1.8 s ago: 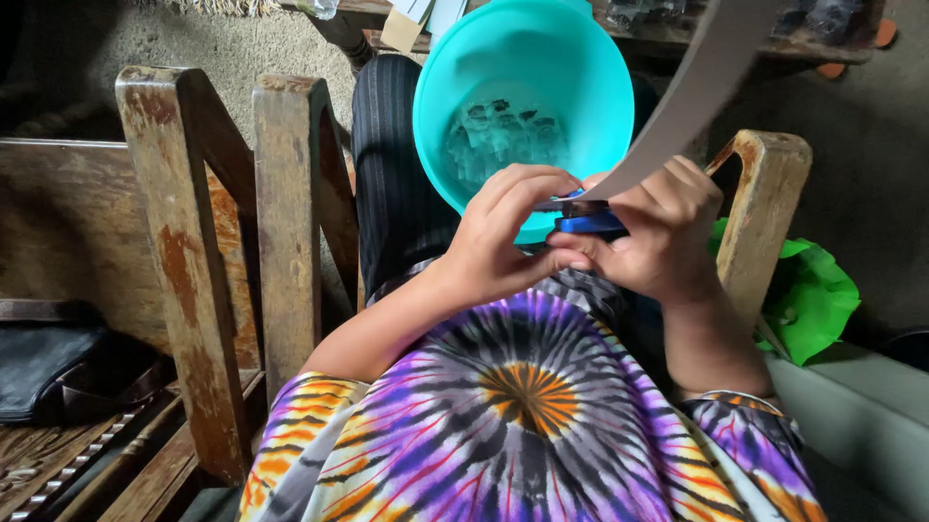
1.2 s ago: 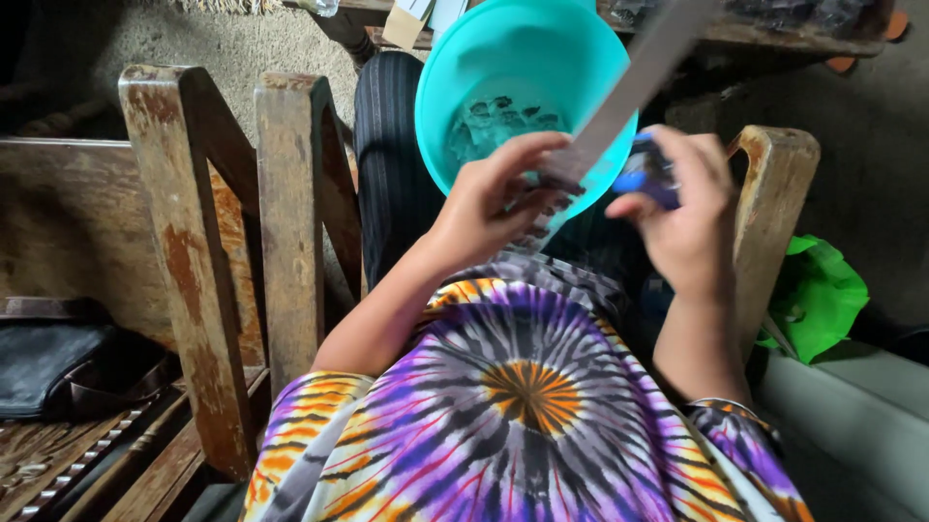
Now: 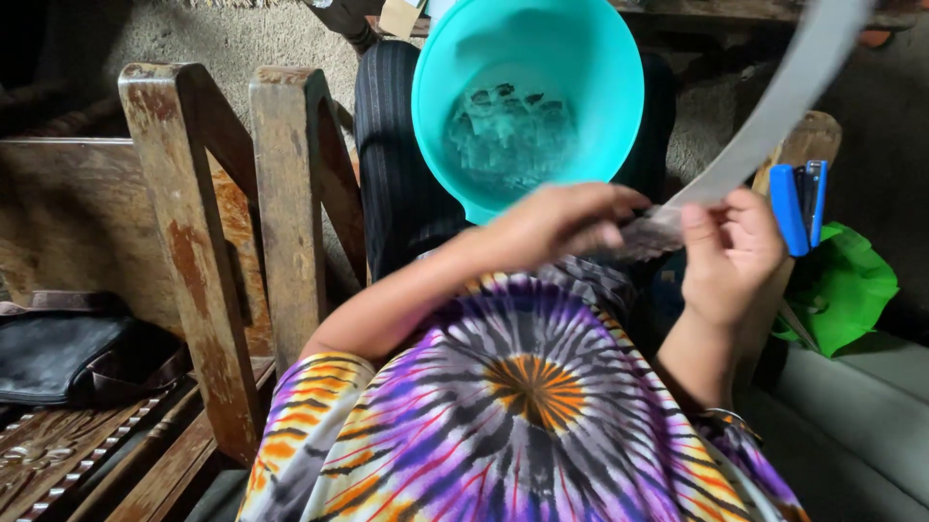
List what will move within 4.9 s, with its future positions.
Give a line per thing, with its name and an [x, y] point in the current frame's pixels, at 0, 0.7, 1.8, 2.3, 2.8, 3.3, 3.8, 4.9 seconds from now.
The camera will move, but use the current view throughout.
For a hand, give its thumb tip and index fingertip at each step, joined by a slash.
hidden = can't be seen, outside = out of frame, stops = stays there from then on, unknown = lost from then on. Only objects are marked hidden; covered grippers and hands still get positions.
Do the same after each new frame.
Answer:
long white cardboard strip with sachets: [748, 152] [806, 170] [627, 83] [553, 70] stops
small clear sachet of dark bits: hidden hidden [511, 67] [486, 112] [546, 155] [565, 156] [565, 158] [575, 178]
left hand: [623, 240]/[646, 204] [509, 133]/[530, 94] [495, 63]/[491, 66] [485, 104]/[491, 105] [543, 138]/[550, 141] [554, 160]/[567, 93] [555, 162]/[564, 99] [560, 196]/[547, 148]
right hand: [692, 208]/[716, 194] [750, 211]/[771, 205] [603, 119]/[621, 98] [553, 94]/[558, 65] [545, 157]/[547, 161] [575, 159]/[578, 166] [574, 159]/[580, 165] [593, 168]/[608, 166]

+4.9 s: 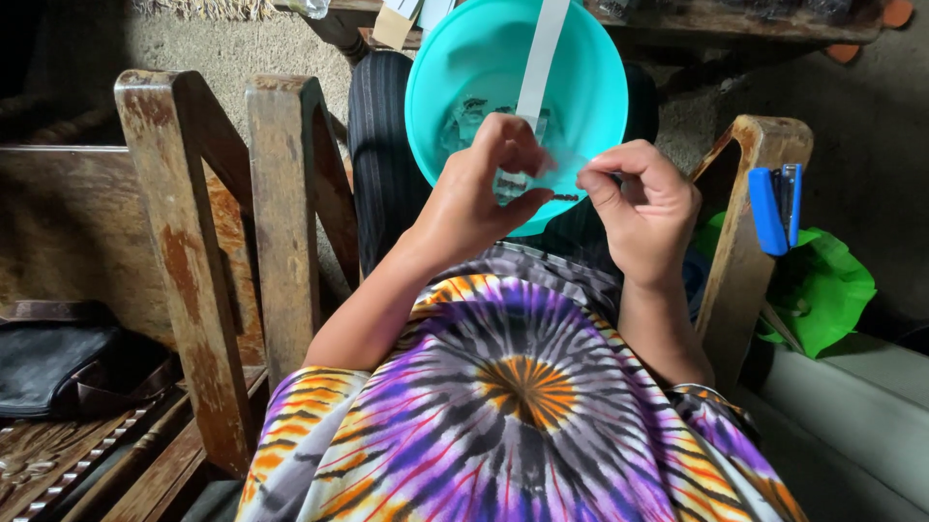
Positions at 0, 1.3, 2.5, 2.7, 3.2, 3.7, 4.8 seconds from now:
small clear sachet of dark bits: [563, 178] [565, 210] [564, 212] [564, 214] [561, 214] [567, 218] [590, 208]
left hand: [549, 196]/[536, 148] [549, 201]/[558, 193] [552, 200]/[559, 199] [553, 205]/[563, 205] [526, 206]/[535, 203] [545, 205]/[561, 204] [561, 224]/[590, 206]
right hand: [580, 169]/[595, 168] [578, 196]/[585, 193] [572, 194]/[576, 200] [569, 195]/[572, 201] [671, 173]/[652, 182] [579, 199]/[583, 205] [611, 195]/[612, 198]

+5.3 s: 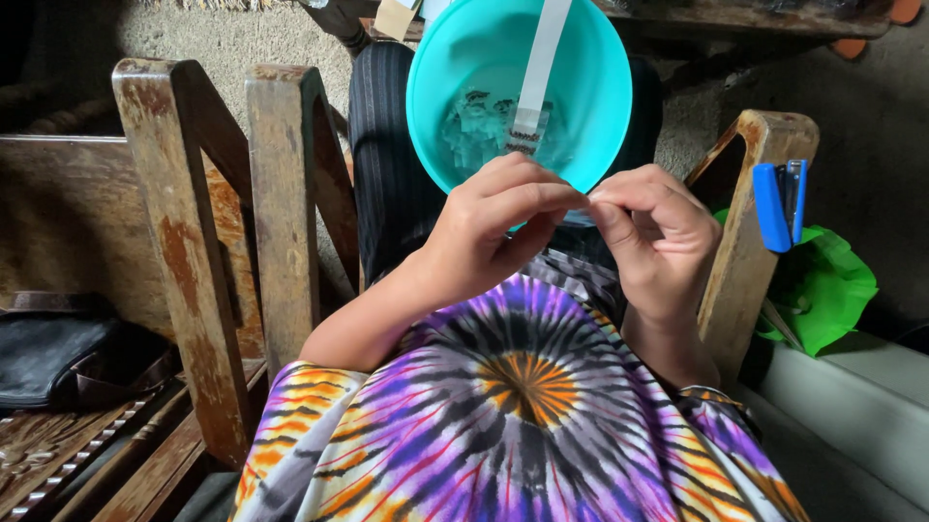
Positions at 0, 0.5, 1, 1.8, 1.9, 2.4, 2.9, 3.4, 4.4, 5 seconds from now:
small clear sachet of dark bits: [579, 212] [578, 210] [577, 196] [573, 203] [572, 204] [565, 209] [576, 202] [569, 200] [667, 169] [617, 164]
left hand: [565, 205]/[588, 205] [566, 204]/[577, 193] [559, 190]/[569, 181] [561, 186]/[573, 180] [559, 184]/[571, 178] [560, 188]/[566, 196] [552, 190]/[559, 198] [553, 185]/[566, 189] [484, 97]/[495, 90] [508, 105]/[540, 96]
right hand: [589, 200]/[592, 206] [597, 196]/[593, 201] [586, 191]/[594, 180] [590, 189]/[587, 185] [586, 187]/[584, 186] [575, 182]/[574, 184] [620, 170]/[606, 187] [584, 180]/[579, 183] [711, 167]/[702, 165] [648, 150]/[641, 154]

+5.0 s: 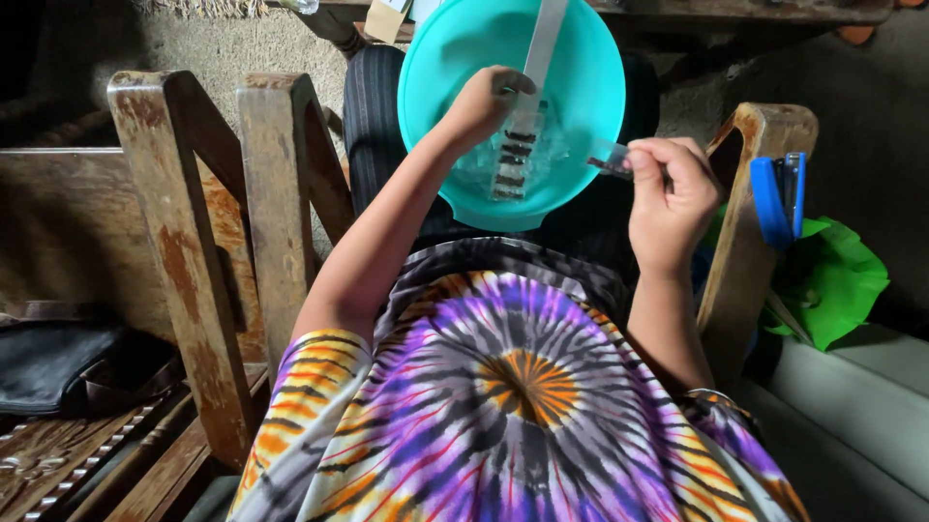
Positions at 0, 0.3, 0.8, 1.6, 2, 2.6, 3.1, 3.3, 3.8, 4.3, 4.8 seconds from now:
long white cardboard strip with sachets: [539, 61] [541, 67] [566, 100] [584, 100] [585, 101] [595, 99] [603, 96] [608, 97] [606, 96] [603, 94] [550, 83]
small clear sachet of dark bits: [610, 160] [589, 152] [587, 174] [580, 171] [577, 175] [576, 171] [574, 175] [577, 179] [574, 178] [573, 179] [547, 166]
left hand: [502, 103]/[535, 92] [508, 111]/[548, 93] [528, 165]/[578, 122] [527, 188]/[587, 137] [518, 190]/[584, 145] [551, 161]/[578, 128] [565, 147]/[568, 147] [568, 157]/[565, 150] [564, 160]/[566, 148] [561, 160]/[563, 152] [533, 139]/[527, 141]
right hand: [641, 144]/[634, 148] [619, 137]/[614, 141] [618, 146]/[610, 154] [596, 155]/[603, 150] [593, 160]/[600, 155] [597, 159]/[604, 165] [593, 157]/[609, 160] [595, 158]/[611, 160] [591, 160]/[606, 163] [588, 165]/[603, 162] [762, 167]/[821, 138]

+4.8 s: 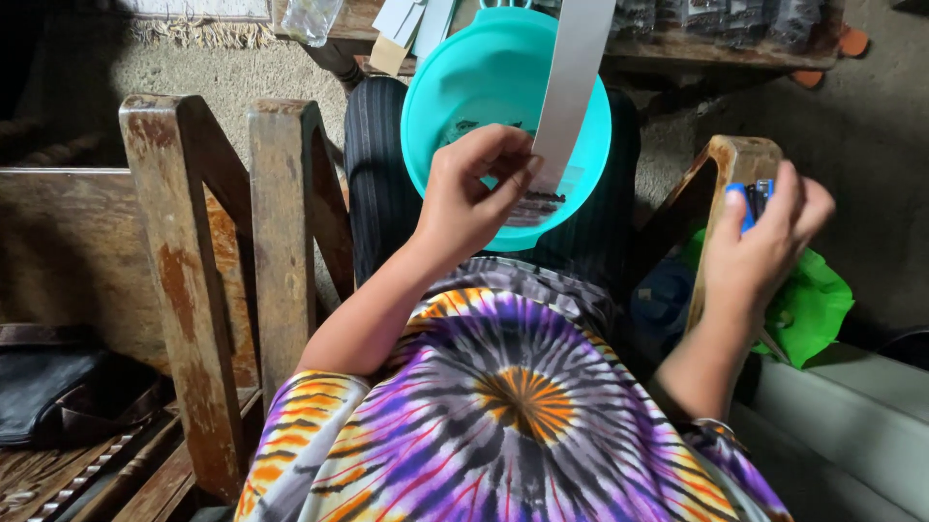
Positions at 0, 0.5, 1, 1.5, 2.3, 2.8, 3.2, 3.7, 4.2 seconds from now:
blue stapler: [750, 207] [747, 212] [628, 205] [588, 217] [588, 218] [592, 227] [617, 211] [734, 204] [750, 228]
long white cardboard strip with sachets: [565, 107] [555, 108] [606, 122] [641, 129] [648, 129] [698, 180] [693, 141] [572, 90] [526, 76]
small clear sachet of dark bits: [547, 186] [544, 182] [552, 204] hidden hidden hidden hidden [551, 160] [533, 132]
left hand: [534, 161]/[529, 163] [529, 157]/[534, 153] [555, 177]/[556, 177] [559, 187]/[558, 193] [556, 196]/[560, 192] [587, 261]/[581, 198] [561, 218]/[569, 183] [541, 200]/[547, 145] [522, 180]/[518, 112]
right hand: [736, 190]/[786, 165] [726, 217]/[763, 207] [605, 225]/[621, 171] [557, 237]/[596, 201] [553, 243]/[600, 203] [557, 245]/[596, 208] [588, 239]/[632, 195] [709, 195]/[756, 191] [686, 196]/[735, 165]

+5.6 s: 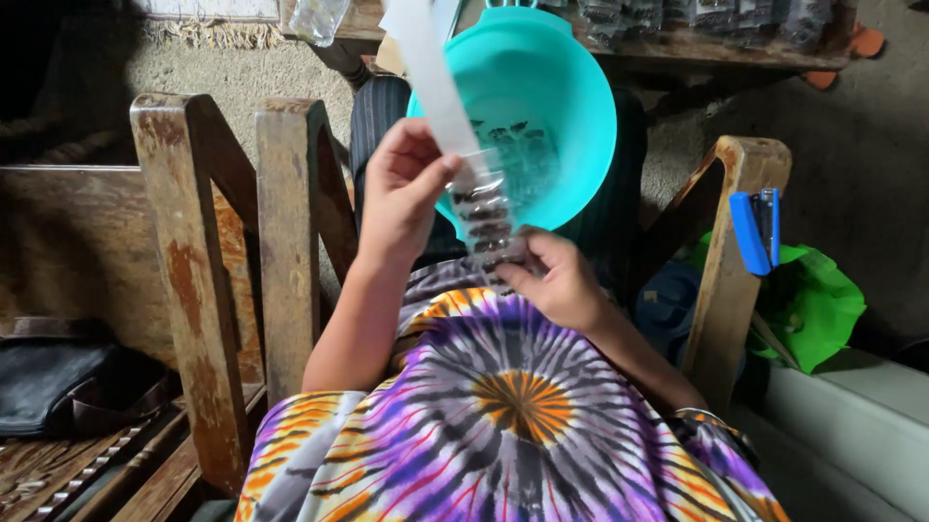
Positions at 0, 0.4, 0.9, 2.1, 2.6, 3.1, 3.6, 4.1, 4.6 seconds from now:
long white cardboard strip with sachets: [446, 113] [450, 129] [557, 92] [577, 90] [568, 90] stops
small clear sachet of dark bits: [476, 177] [485, 201] [569, 132] [581, 125] stops
small clear sachet of dark bits: hidden hidden hidden [534, 137] [543, 209] [558, 213] [550, 224] stops
left hand: [457, 158]/[444, 136] [466, 164]/[456, 149] [498, 132]/[511, 102] [524, 132]/[524, 132] [531, 197]/[537, 188] [535, 210]/[538, 207] [538, 223]/[540, 221] stops
right hand: [494, 271]/[500, 261] [499, 271]/[505, 239] [581, 192]/[599, 147] [578, 194]/[592, 164] [539, 203]/[543, 199] [542, 210]/[548, 204] [543, 220]/[547, 217] [548, 218]/[552, 222] [536, 222]/[541, 217]

